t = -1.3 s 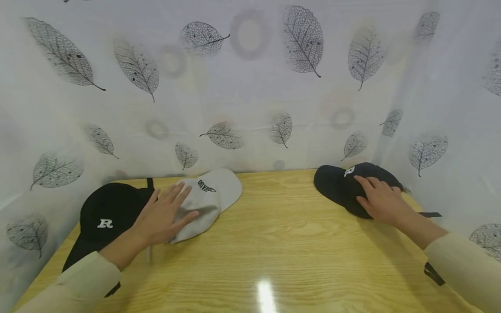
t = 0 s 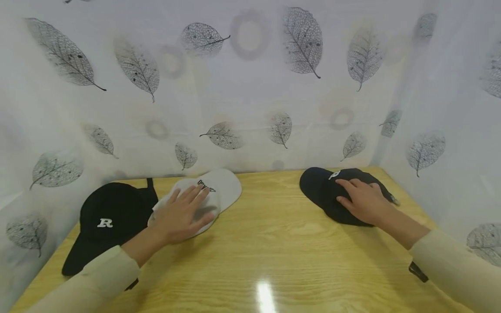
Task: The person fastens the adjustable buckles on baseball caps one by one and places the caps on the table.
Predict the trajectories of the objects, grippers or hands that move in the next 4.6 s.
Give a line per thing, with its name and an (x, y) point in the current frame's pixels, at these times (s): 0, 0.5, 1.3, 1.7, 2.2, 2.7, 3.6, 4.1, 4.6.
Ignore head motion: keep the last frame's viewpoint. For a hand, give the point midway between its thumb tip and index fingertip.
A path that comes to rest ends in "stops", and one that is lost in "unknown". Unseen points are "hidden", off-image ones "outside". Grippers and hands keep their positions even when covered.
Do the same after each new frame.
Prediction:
black baseball cap with white logo: (344, 194) (340, 195) (332, 198) (328, 200) (322, 202) (316, 205) (308, 207) (304, 209) (302, 209)
right hand: (338, 190) (333, 191) (323, 195) (318, 198) (311, 201) (305, 205) (298, 208) stops

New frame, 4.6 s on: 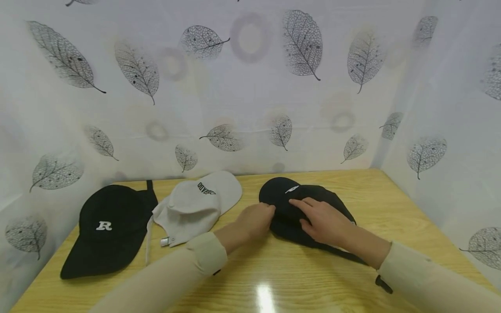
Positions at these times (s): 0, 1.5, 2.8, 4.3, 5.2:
black baseball cap with white logo: (302, 211) (277, 213) (274, 215) (270, 212) (266, 212)
left hand: (269, 219) (240, 213) (253, 215) (260, 267) (266, 279)
right hand: (295, 212) (308, 233) (307, 263) (306, 253) (288, 252)

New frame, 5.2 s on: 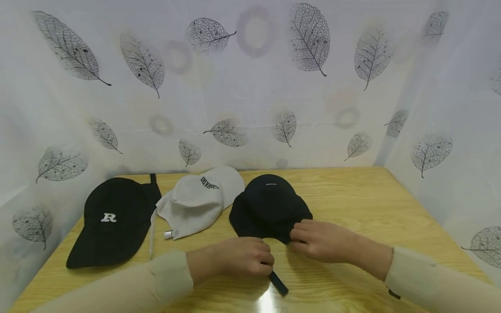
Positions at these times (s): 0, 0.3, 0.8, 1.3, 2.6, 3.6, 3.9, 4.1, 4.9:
left hand: (269, 273) (275, 282) (275, 271) (269, 247) (266, 234) (268, 235) (270, 235) stops
right hand: (291, 247) (291, 244) (293, 242) (290, 238) (283, 233) (282, 236) stops

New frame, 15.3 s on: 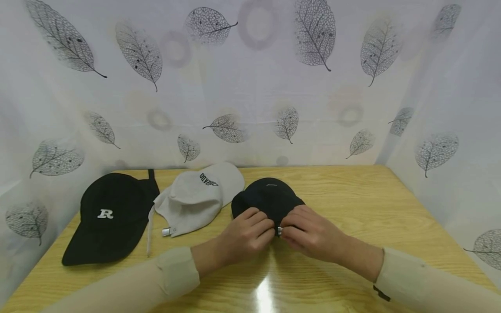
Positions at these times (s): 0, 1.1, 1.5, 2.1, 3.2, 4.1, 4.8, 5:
left hand: (273, 231) (276, 232) (276, 231) (274, 230) (262, 224) (265, 226) stops
right hand: (281, 235) (282, 236) (281, 236) (281, 236) (282, 233) (282, 236) (285, 223) (285, 220)

